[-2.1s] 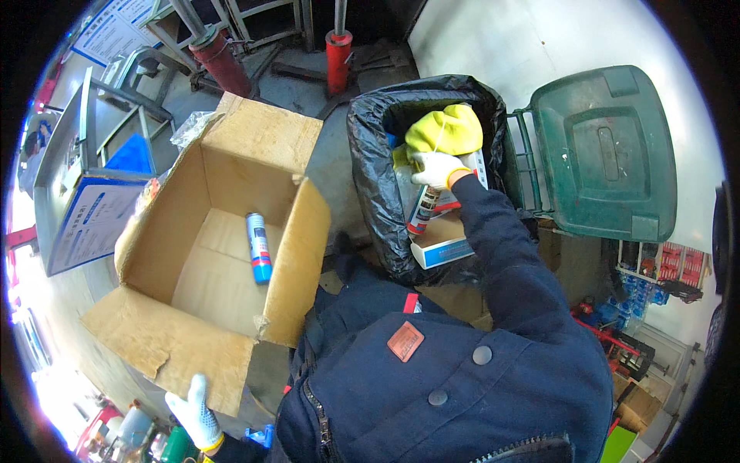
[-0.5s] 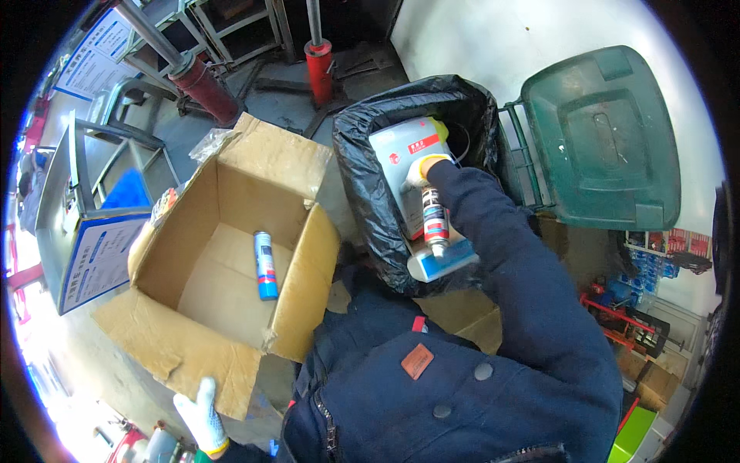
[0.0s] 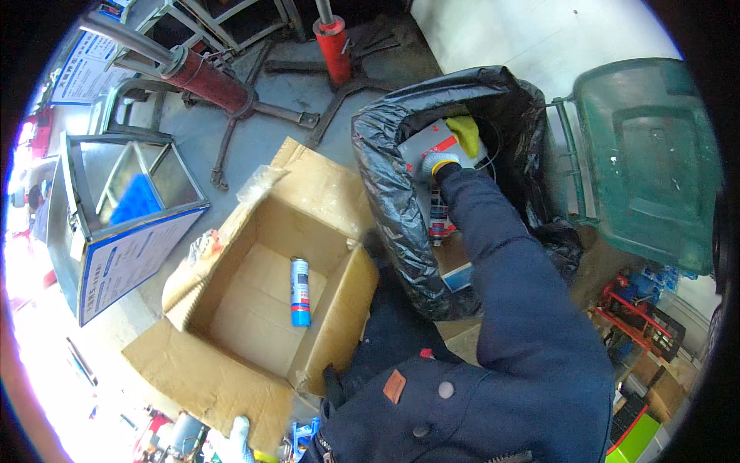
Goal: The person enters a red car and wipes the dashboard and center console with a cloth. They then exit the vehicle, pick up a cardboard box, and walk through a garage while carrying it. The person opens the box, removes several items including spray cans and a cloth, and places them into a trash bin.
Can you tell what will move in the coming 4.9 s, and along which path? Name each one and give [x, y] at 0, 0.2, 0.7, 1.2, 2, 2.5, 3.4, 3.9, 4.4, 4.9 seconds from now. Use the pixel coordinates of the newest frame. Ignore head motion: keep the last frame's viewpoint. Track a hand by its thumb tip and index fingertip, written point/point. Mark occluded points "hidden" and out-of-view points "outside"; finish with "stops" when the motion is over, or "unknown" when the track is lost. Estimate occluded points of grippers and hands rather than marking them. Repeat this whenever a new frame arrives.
large open cardboard box: [264, 295] [244, 311] [253, 328] [270, 281] [267, 294] [204, 422] [217, 446] [241, 443] outside outside
spray can with blue cap: [301, 292] [285, 303] [300, 319] [307, 282] [298, 287] [239, 387] [264, 319] [281, 355] outside outside
capless red and white spray can: [438, 213] [506, 236] [459, 295] [433, 186] [483, 211] [367, 440] [292, 351] [301, 370] outside outside
grey and red carton: [437, 156] [443, 185] [443, 185] [443, 185] [443, 185] hidden hidden hidden hidden hidden
blue and white carton: [457, 266] [457, 266] [475, 227] [444, 176] [438, 181] [429, 221] stops
left hand: [237, 422]/[216, 407] [222, 423]/[207, 413] [227, 428]/[215, 420] [232, 409]/[205, 393] [239, 411]/[207, 406] outside/[226, 458] outside outside outside outside/[441, 461]
right hand: [422, 172]/[427, 160] [471, 179]/[492, 172] [482, 253]/[473, 251] [437, 151]/[432, 158] [466, 171]/[464, 178] [313, 420]/[323, 412] [263, 345]/[259, 320] [273, 363]/[271, 344] outside/[348, 450] outside/[499, 457]

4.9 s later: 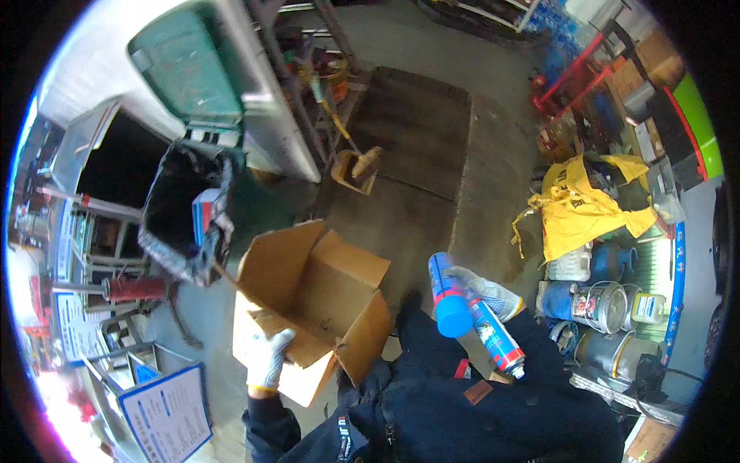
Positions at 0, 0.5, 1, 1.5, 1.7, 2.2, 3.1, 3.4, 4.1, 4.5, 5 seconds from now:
large open cardboard box: [314, 307] [477, 113] [488, 34] outside outside outside outside [98, 72] [98, 72] [98, 72] hidden
spray can with blue cap: [447, 294] [545, 194] [545, 97] [504, 17] outside outside outside outside outside outside outside
capless red and white spray can: [494, 337] [576, 234] [571, 115] [527, 25] [502, 3] outside outside outside outside outside [412, 1]
left hand: [289, 334]/[279, 317] [447, 125]/[441, 128] [474, 34]/[477, 33] outside outside outside unknown
right hand: [467, 284]/[447, 271] [567, 189]/[542, 184] [558, 87]/[541, 90] [513, 10]/[502, 14] outside outside outside outside outside outside [405, 3]/[408, 1]

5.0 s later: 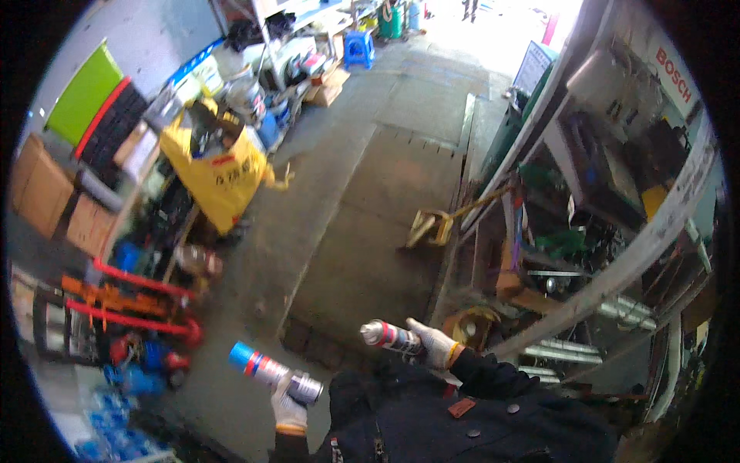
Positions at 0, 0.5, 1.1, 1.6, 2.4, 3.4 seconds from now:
spray can with blue cap: [275, 373] [294, 144] [377, 46] [401, 18] outside outside
capless red and white spray can: [393, 338] [379, 134] [543, 62] [517, 49] [466, 53] [449, 29]
green trash bin lid: [538, 99] [538, 99] [559, 87] [520, 73] hidden hidden
left hand: [286, 375]/[290, 372] [299, 146]/[303, 149] [374, 42]/[381, 50] [397, 15]/[404, 20] outside outside
right hand: [409, 319]/[400, 338] [385, 136]/[377, 151] [526, 60]/[541, 69] [506, 50]/[516, 53] [463, 52]/[469, 58] [447, 28]/[451, 32]

